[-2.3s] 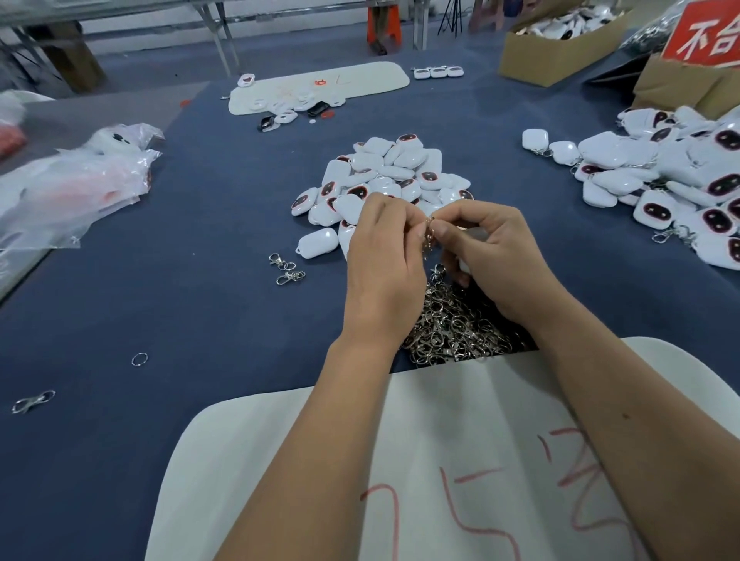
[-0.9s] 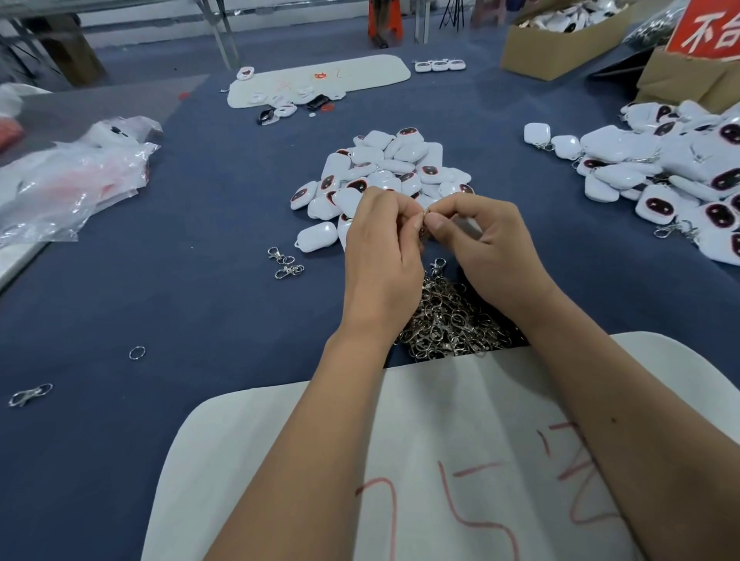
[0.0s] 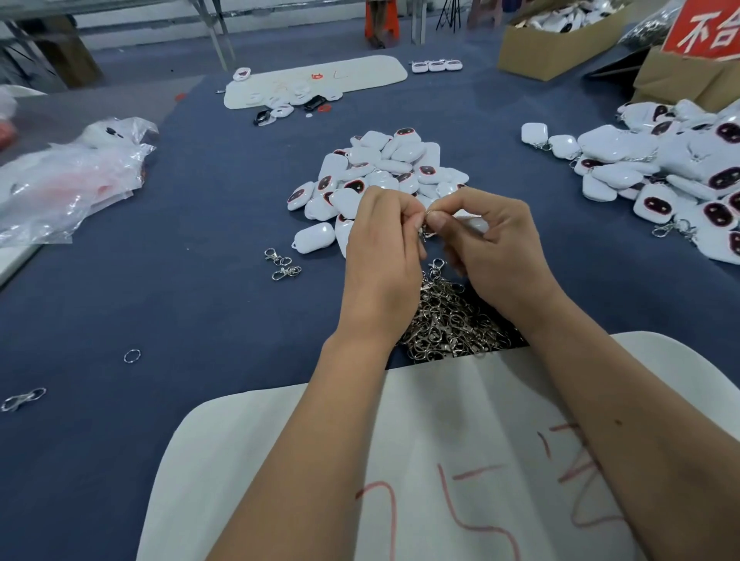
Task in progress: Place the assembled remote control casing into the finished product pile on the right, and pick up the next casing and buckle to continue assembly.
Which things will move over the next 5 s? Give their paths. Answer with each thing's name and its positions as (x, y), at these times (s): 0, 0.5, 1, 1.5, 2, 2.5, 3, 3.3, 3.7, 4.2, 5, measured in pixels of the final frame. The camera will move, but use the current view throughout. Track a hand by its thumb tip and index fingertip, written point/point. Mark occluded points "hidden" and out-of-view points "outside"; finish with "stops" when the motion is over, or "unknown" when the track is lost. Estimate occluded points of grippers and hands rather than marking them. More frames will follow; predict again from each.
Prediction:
white remote control casing: (468, 219) (469, 199) (465, 206) (466, 212) (465, 211) (460, 213) (467, 213) (467, 212) (466, 217) (469, 205) (437, 213)
metal keyring buckle: (423, 229) (429, 240) (436, 242) (439, 245) (440, 249) (437, 250) (442, 235) (440, 238) (437, 248) (445, 224) (413, 243)
left hand: (403, 217)/(419, 225) (408, 230)/(421, 239) (409, 240)/(424, 246) (416, 237)/(431, 244) (413, 242)/(430, 247) (408, 250)/(427, 247) (423, 230)/(431, 241) (423, 235)/(432, 232) (418, 238)/(433, 239) (433, 227)/(438, 222) (398, 234)/(412, 236)
right hand: (433, 215)/(431, 229) (457, 213)/(456, 188) (458, 195)/(456, 193) (459, 198)/(480, 199) (459, 198)/(481, 197) (457, 203)/(479, 198) (466, 205)/(487, 202) (464, 201)/(487, 201) (462, 207)/(487, 203) (466, 193)/(479, 181) (428, 213)/(437, 203)

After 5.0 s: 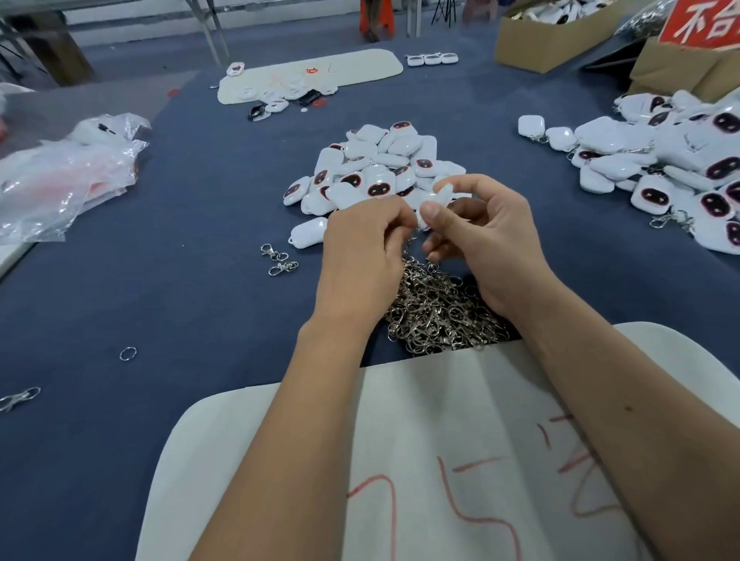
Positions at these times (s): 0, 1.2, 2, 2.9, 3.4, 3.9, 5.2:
white remote control casing: (435, 204) (435, 189) (438, 189) (444, 193) (585, 190) stops
metal keyring buckle: (410, 236) (408, 207) (415, 213) (420, 223) (489, 199) (558, 175) (558, 175)
left hand: (395, 228)/(409, 230) (403, 213)/(400, 204) (408, 215)/(407, 207) (403, 224)/(410, 228) (502, 185)/(517, 169) (418, 222)/(416, 202) (418, 231)/(407, 219)
right hand: (425, 206)/(434, 195) (433, 198)/(429, 175) (441, 191)/(435, 176) (435, 196)/(437, 181) (550, 178)/(616, 181) (441, 220)/(433, 223) (426, 219)/(423, 226)

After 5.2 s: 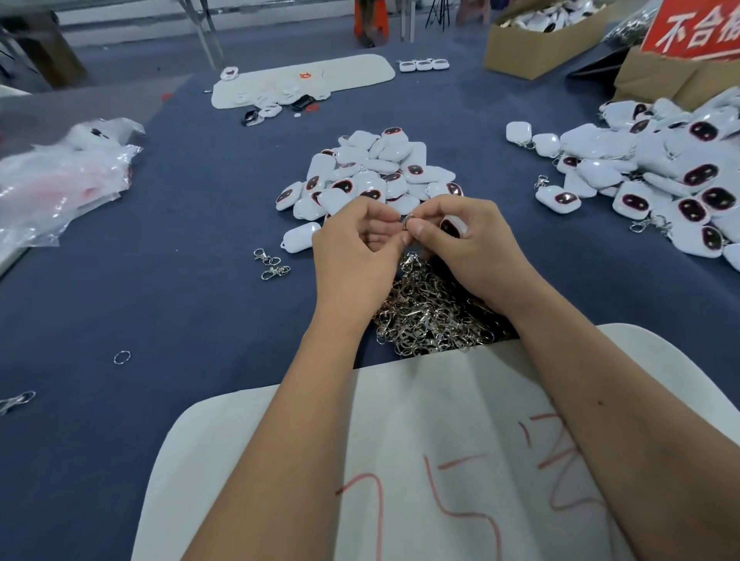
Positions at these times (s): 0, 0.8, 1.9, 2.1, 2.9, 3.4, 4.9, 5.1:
metal keyring buckle: (407, 223) (424, 219) (409, 227) (420, 219) (421, 224) (416, 227) (434, 245) (434, 247)
left hand: (406, 236)/(396, 225) (392, 248)/(399, 230) (404, 231)/(407, 231) (411, 235)/(416, 236) (403, 225)/(414, 226) (394, 213)/(405, 221) (406, 247)/(423, 252) (407, 248)/(424, 252)
right hand: (414, 225)/(411, 232) (436, 209)/(433, 220) (418, 221)/(415, 228) (425, 214)/(423, 224) (423, 215)/(420, 225) (418, 215)/(417, 225) (454, 194)/(447, 205) (453, 195)/(449, 206)

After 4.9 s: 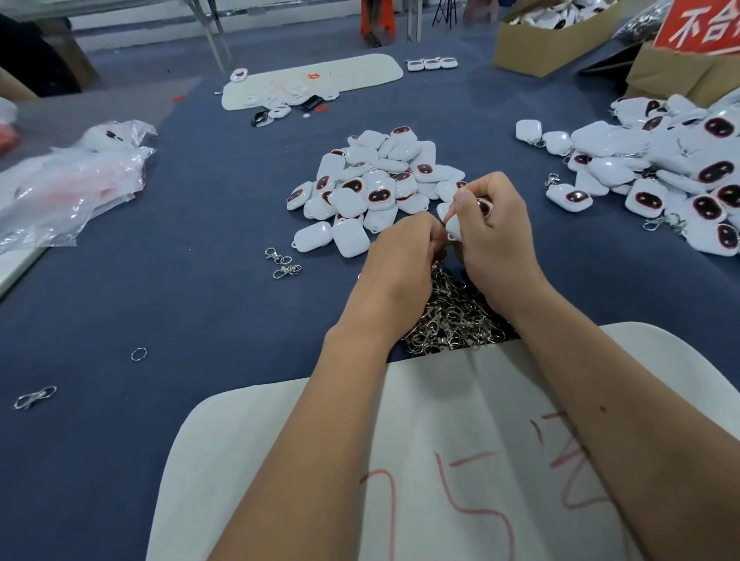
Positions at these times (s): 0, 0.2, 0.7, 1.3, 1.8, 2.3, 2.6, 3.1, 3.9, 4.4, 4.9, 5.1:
white remote control casing: (468, 217) (468, 218) (465, 219) (463, 212) (450, 207) (448, 203) (440, 196) (430, 211) (442, 202) (442, 197) (434, 200) (434, 202)
metal keyring buckle: (444, 244) (445, 245) (441, 250) (435, 238) (422, 224) (426, 236) (414, 219) (410, 243) (416, 226) (420, 226) (396, 204) (382, 213)
left hand: (416, 246)/(433, 251) (418, 247)/(435, 250) (416, 245)/(431, 248) (424, 234)/(433, 223) (411, 231)/(415, 234) (410, 233)/(412, 228) (412, 219)/(408, 213) (392, 249)/(405, 250) (404, 227)/(410, 237) (407, 225)/(412, 238) (397, 207)/(398, 201) (396, 211)/(404, 205)
right hand: (464, 193)/(458, 204) (464, 194)/(459, 205) (459, 203)/(458, 208) (451, 204)/(454, 199) (431, 219)/(434, 194) (425, 215)/(440, 196) (442, 196)/(438, 183) (417, 231)/(421, 202) (433, 209)/(433, 187) (436, 206)/(433, 181) (435, 204)/(431, 188) (432, 207)/(431, 195)

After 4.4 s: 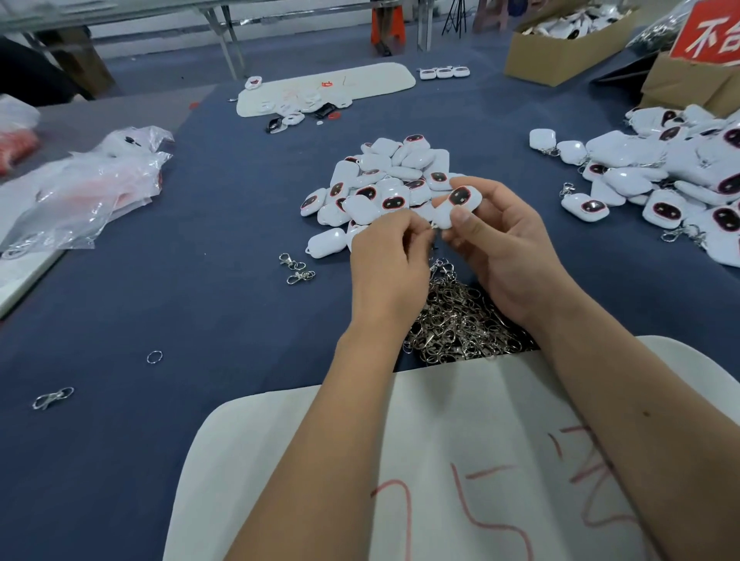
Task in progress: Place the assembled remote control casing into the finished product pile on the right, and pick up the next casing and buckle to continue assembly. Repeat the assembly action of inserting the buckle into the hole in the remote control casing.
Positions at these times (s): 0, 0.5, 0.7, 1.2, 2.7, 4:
white remote control casing: (457, 205) (448, 209) (448, 210) (448, 216) (552, 200) (552, 200)
metal keyring buckle: (434, 234) (410, 212) (397, 220) (410, 237) (531, 193) (531, 193)
left hand: (423, 233)/(427, 246) (413, 215)/(414, 209) (412, 219)/(420, 213) (415, 238)/(422, 238) (478, 239)/(490, 239) (391, 233)/(406, 248)
right hand: (453, 214)/(449, 189) (452, 213)/(447, 197) (448, 215)/(448, 204) (440, 224)/(447, 203) (535, 209)/(596, 173) (427, 245)/(416, 256)

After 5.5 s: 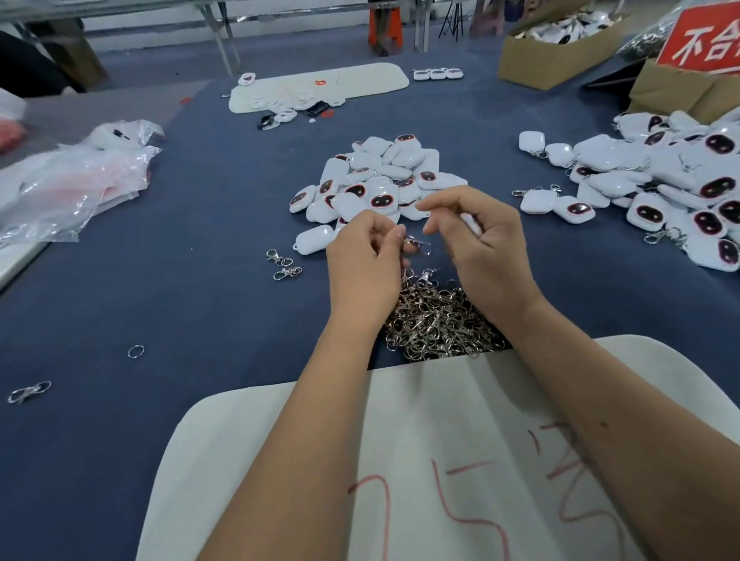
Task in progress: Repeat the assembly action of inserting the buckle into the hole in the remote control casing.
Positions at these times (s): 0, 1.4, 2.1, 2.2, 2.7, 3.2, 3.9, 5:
white remote control casing: (472, 224) (460, 228) (461, 228) (460, 226) (460, 226) (461, 226) (456, 231) (462, 226)
metal keyring buckle: (419, 244) (417, 229) (424, 235) (422, 234) (422, 238) (427, 239) (429, 244) (424, 238)
left hand: (395, 229)/(399, 240) (411, 230)/(413, 232) (410, 231)/(415, 232) (412, 232)/(417, 234) (408, 231)/(416, 234) (415, 228)/(422, 231) (417, 232)/(423, 235) (409, 228)/(419, 230)
right hand: (445, 217)/(423, 212) (427, 221)/(417, 219) (430, 224)/(427, 233) stops

